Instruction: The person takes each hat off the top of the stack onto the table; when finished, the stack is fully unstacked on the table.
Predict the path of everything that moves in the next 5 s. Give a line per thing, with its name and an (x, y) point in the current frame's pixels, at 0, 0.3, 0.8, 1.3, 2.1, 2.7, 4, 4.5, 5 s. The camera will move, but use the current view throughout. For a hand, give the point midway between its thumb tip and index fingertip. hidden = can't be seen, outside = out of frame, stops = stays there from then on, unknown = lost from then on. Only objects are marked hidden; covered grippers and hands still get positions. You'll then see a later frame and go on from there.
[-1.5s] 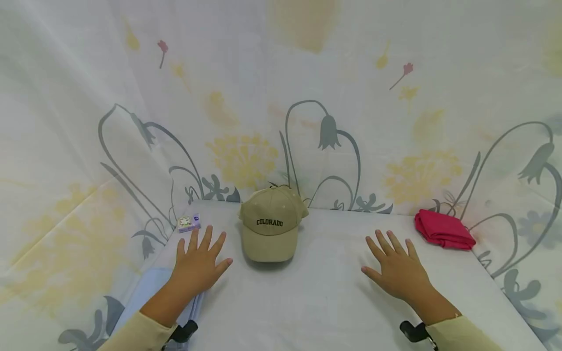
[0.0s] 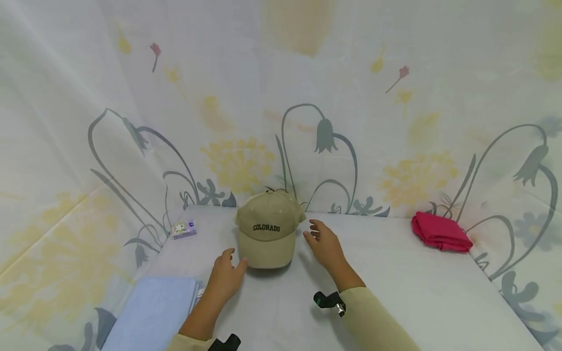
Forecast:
khaki COLORADO cap: (267, 228) (267, 228) (267, 229) (267, 228) (280, 232) (300, 235) (336, 237) (335, 235) (331, 234)
left hand: (242, 253) (243, 252) (244, 254) (250, 255) (258, 259) (279, 263) (315, 260) stops
right hand: (309, 225) (307, 221) (304, 219) (304, 220) (319, 223) (339, 227) (370, 236) (365, 233) (361, 233)

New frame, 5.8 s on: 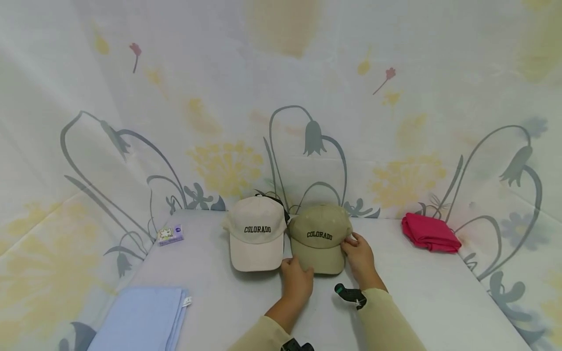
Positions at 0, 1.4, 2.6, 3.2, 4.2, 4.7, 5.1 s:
left hand: (305, 260) (299, 273) (252, 264) (232, 254) (237, 256) (237, 260) (238, 263)
right hand: (349, 236) (337, 245) (296, 239) (289, 233) stops

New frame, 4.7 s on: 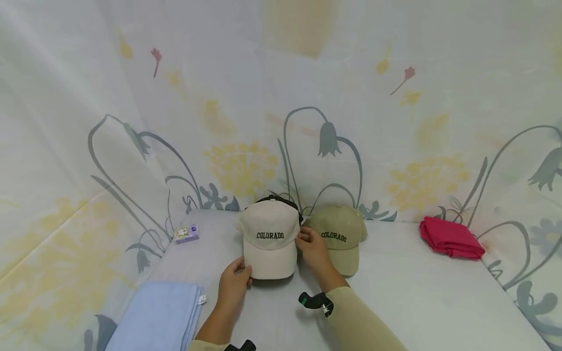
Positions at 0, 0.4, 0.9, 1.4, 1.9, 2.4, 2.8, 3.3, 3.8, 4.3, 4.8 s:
cream COLORADO cap: (270, 238) (272, 241) (279, 244) (287, 249) (297, 253) (312, 258) (324, 262) (340, 266) (356, 270) (368, 269) (383, 267)
left hand: (250, 260) (252, 263) (257, 265) (265, 269) (274, 274) (287, 279) (299, 282) (313, 285) (327, 286) (339, 284) (351, 280)
right hand: (300, 232) (303, 234) (310, 238) (320, 241) (331, 246) (347, 251) (359, 255) (376, 262) (394, 268) (405, 269) (419, 272)

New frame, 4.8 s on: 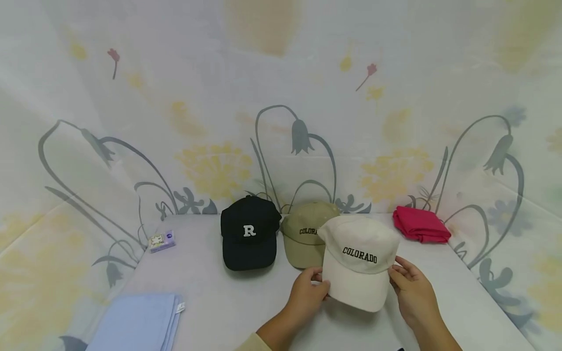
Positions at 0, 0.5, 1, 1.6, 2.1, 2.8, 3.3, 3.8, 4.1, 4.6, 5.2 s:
cream COLORADO cap: (358, 258) (371, 254) (374, 247) (373, 242) (372, 240) stops
left hand: (329, 273) (343, 270) (349, 265) (352, 263) (353, 262) (358, 264) (355, 262) (356, 266) (356, 265) (360, 271) (336, 265)
right hand: (392, 260) (404, 256) (406, 247) (405, 242) (401, 240) (395, 241) (393, 245) (398, 244) (403, 243) (406, 240) (364, 233)

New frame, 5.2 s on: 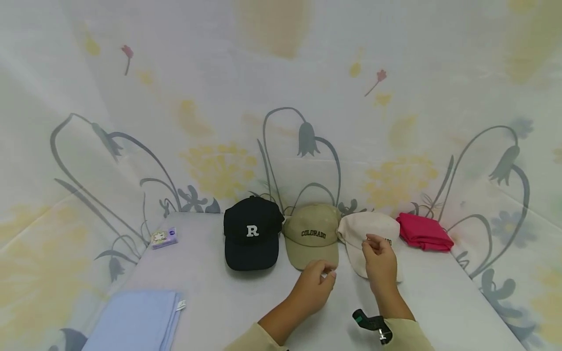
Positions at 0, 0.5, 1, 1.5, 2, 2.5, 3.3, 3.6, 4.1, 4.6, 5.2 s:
navy cap with white R: (252, 232) (252, 232) (252, 232) (252, 232) (252, 232) (252, 233) (252, 238) (253, 240) (256, 246) (261, 253) (275, 260)
left hand: (338, 269) (304, 262) (265, 256) (242, 250) (228, 253) (227, 253) (231, 253) (232, 254) (234, 261) (239, 269) (250, 276)
right hand: (367, 237) (336, 237) (313, 237) (295, 234) (284, 231) (281, 231) (283, 234) (284, 236) (288, 241) (293, 246) (306, 253)

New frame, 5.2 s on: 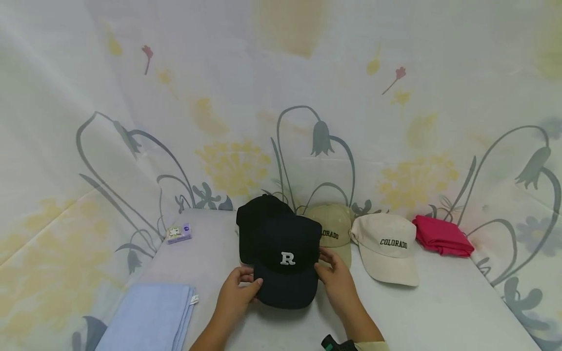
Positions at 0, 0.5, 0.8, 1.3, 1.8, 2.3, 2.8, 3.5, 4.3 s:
navy cap with white R: (286, 259) (298, 266) (306, 271) (324, 275) (343, 278) (360, 280) (373, 283) (391, 288) (405, 290)
left hand: (262, 274) (271, 277) (280, 283) (298, 287) (315, 288) (332, 289) (343, 292) (360, 295) (377, 299)
right hand: (318, 253) (330, 261) (338, 265) (358, 267) (377, 270) (394, 274) (407, 278) (426, 284) (437, 287)

